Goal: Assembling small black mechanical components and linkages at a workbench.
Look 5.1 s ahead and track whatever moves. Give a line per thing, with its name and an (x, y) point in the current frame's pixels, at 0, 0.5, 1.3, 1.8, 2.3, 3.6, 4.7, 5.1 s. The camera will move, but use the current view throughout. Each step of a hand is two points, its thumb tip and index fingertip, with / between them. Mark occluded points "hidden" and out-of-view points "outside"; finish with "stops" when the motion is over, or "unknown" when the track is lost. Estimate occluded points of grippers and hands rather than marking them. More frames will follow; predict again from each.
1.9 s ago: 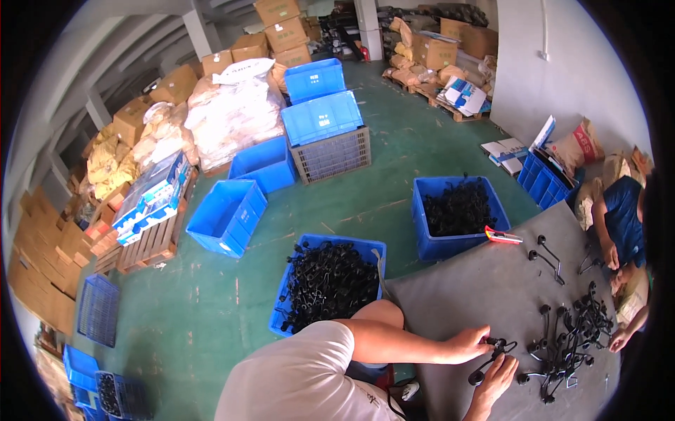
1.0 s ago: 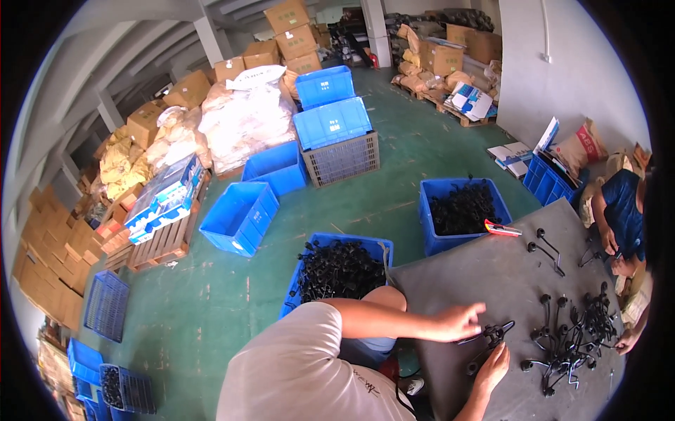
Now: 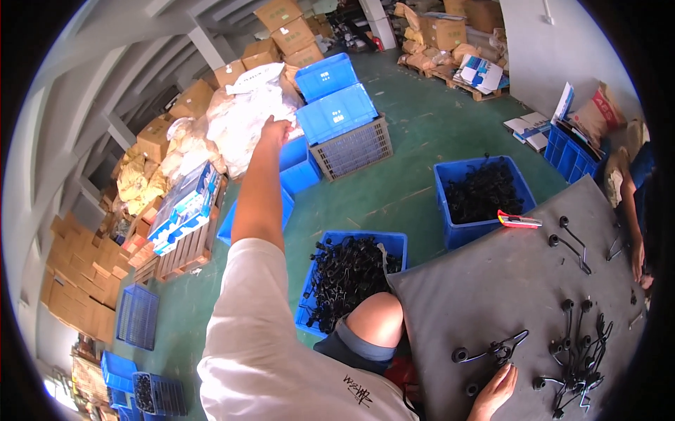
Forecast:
left hand: (290, 123)/(271, 116) (235, 95)/(239, 94) (264, 107)/(244, 104) (254, 108)/(242, 103) (286, 114)/(272, 107) (252, 93)/(250, 85) (408, 193)/(411, 182) (479, 358)/(500, 322)
right hand: (508, 367)/(504, 371) (501, 360)/(497, 367) (509, 362)/(504, 368) (502, 361)/(499, 369) (513, 368)/(508, 374) (500, 360)/(496, 370) (503, 362)/(500, 369) outside

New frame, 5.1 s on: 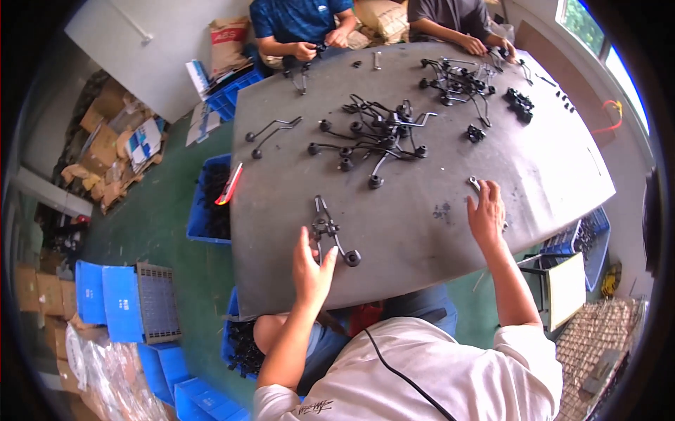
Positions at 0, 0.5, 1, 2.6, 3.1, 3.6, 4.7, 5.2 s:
black wire linkage with rollers and bracket: (326, 228) (325, 231) (328, 230) (330, 223) (128, 312) (167, 383) hidden hidden
silver wrench: (481, 194) (426, 213) (349, 257) (359, 182) (349, 196) (350, 197) (452, 197) (452, 197)
left hand: (334, 251)/(303, 229) (335, 239)/(309, 221) (338, 244)/(310, 226) (336, 237)/(321, 228) (142, 315)/(144, 317) (175, 385)/(179, 389) (207, 319)/(198, 318) (316, 262)/(294, 238)
right hand: (468, 197)/(476, 183) (431, 214)/(431, 207) (365, 250)/(359, 244) (359, 180)/(362, 191) (353, 199)/(356, 208) (356, 202)/(357, 207) (447, 170)/(455, 152) (361, 121)/(374, 100)

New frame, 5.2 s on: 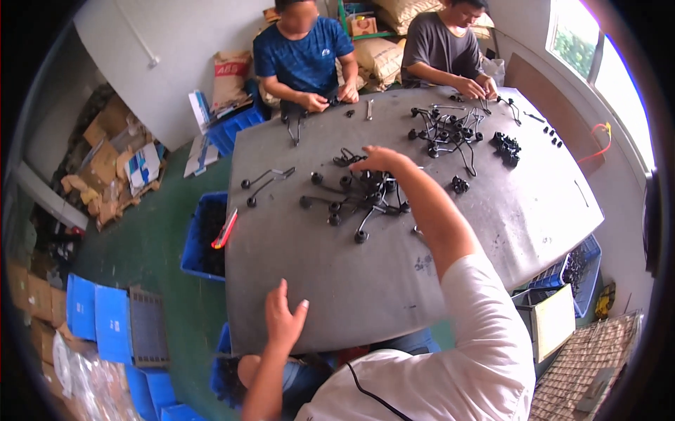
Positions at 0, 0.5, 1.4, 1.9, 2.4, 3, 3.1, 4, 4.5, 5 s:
bunch of black linkages with brackets: (364, 192) (354, 210) (340, 214) (544, 300) hidden hidden hidden hidden hidden hidden
black wire frame with two rollers: hidden hidden hidden (314, 212) (314, 212) (314, 212) (314, 212) (344, 245) (336, 236) (336, 236)
bunch of black wire frames: (445, 132) (445, 132) (445, 132) (445, 132) (445, 132) (445, 132) (445, 132) (445, 132) (441, 138) (364, 199)
left hand: (304, 305)/(283, 282) (307, 300)/(292, 281) (304, 282)/(286, 257) (280, 271)/(271, 252) (298, 285)/(288, 266) (315, 279)/(298, 253) (317, 274)/(300, 251) (339, 279)/(332, 253) (338, 277)/(327, 259) (324, 278)/(311, 258)
right hand: (351, 170)/(365, 148) (334, 186)/(338, 166) (343, 158)/(357, 124) (578, 270)/(593, 234) unknown

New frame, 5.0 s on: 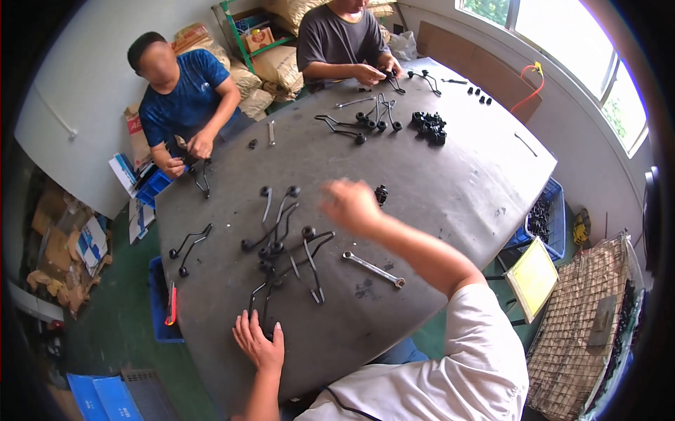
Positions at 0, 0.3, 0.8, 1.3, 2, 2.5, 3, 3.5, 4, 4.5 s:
black wire frame with two rollers: (260, 300) (260, 300) (260, 300) (265, 291) (260, 334) (260, 337) (240, 338) stops
bunch of black wire frames: (283, 244) (283, 244) (283, 244) (283, 244) (276, 250) (286, 236) (269, 243) stops
handful of black brackets: (429, 128) (432, 127) (399, 175) (391, 197) (374, 212) stops
black clamp bracket: hidden hidden hidden hidden hidden hidden hidden (321, 294) (314, 307) (308, 313)
left hand: (277, 326)/(257, 312) (280, 324)/(260, 311) (277, 328)/(262, 317) (285, 317)/(268, 307) (277, 343)/(264, 339) (279, 348)/(264, 346) (274, 350)/(257, 345) (261, 349)/(233, 339) (315, 325)/(298, 304) (307, 320)/(298, 305)
right hand: (327, 207)/(329, 190) (424, 136)/(435, 124) (406, 175)/(407, 170) (390, 198)/(390, 190) (326, 263)/(317, 236) (336, 224)/(342, 207) (367, 210)/(369, 195) (324, 291)/(325, 282) (329, 299)/(329, 289) (319, 309)/(320, 299)

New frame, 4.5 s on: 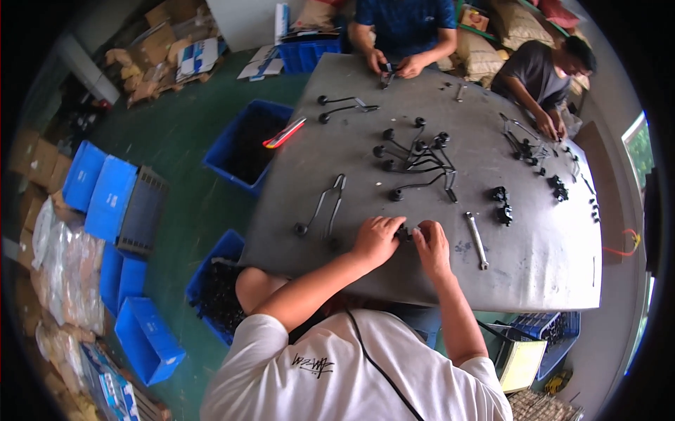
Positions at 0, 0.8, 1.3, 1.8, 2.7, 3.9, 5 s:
black wire frame with two rollers: (326, 207) (326, 207) (326, 207) (333, 208) (361, 231) stops
black clamp bracket: (402, 232) (402, 232) (403, 232) (395, 230) (366, 228) (364, 220) (364, 222)
left hand: (394, 237)/(402, 219) (396, 235)/(400, 219) (396, 236)/(401, 216) (326, 217)/(318, 197) (352, 228)/(356, 216) (357, 228)/(348, 219) (352, 236)/(349, 218)
right hand: (414, 235)/(420, 229) (416, 235)/(417, 230) (411, 242)/(413, 228) (398, 237)/(403, 218) (376, 235)/(370, 218) (370, 226)/(365, 210) (370, 229)/(367, 213)

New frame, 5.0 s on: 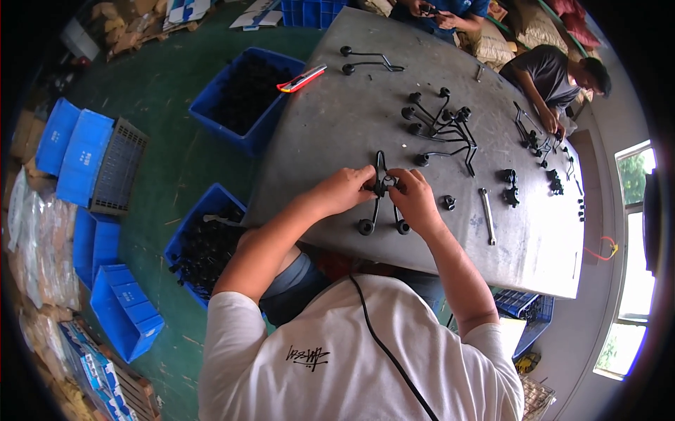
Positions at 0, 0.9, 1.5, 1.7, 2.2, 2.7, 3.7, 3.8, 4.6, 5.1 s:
black wire frame with two rollers: (382, 192) (379, 193) (381, 191) (379, 191) (381, 191) (382, 190) (376, 182) (375, 182) (383, 179) (384, 178)
small black clamp piece: (448, 202) (451, 194) (421, 203) (416, 199) (399, 191) (391, 180) hidden hidden hidden hidden
left hand: (372, 196)/(371, 177) (374, 202)/(380, 177) (375, 201)/(383, 176) (376, 201)/(382, 177) (376, 201)/(384, 176) (379, 199)/(387, 173) (370, 188)/(358, 178) (370, 188)/(357, 178) (380, 184)/(368, 169) (381, 184)/(369, 170)
right hand: (392, 191)/(391, 174) (449, 193)/(451, 190) (418, 204)/(418, 195) (410, 200)/(411, 189) (402, 189)/(397, 177) (387, 186)/(390, 176) (436, 202)/(437, 199) (431, 203)/(431, 201) (429, 194)/(429, 184) (432, 193)/(435, 183)

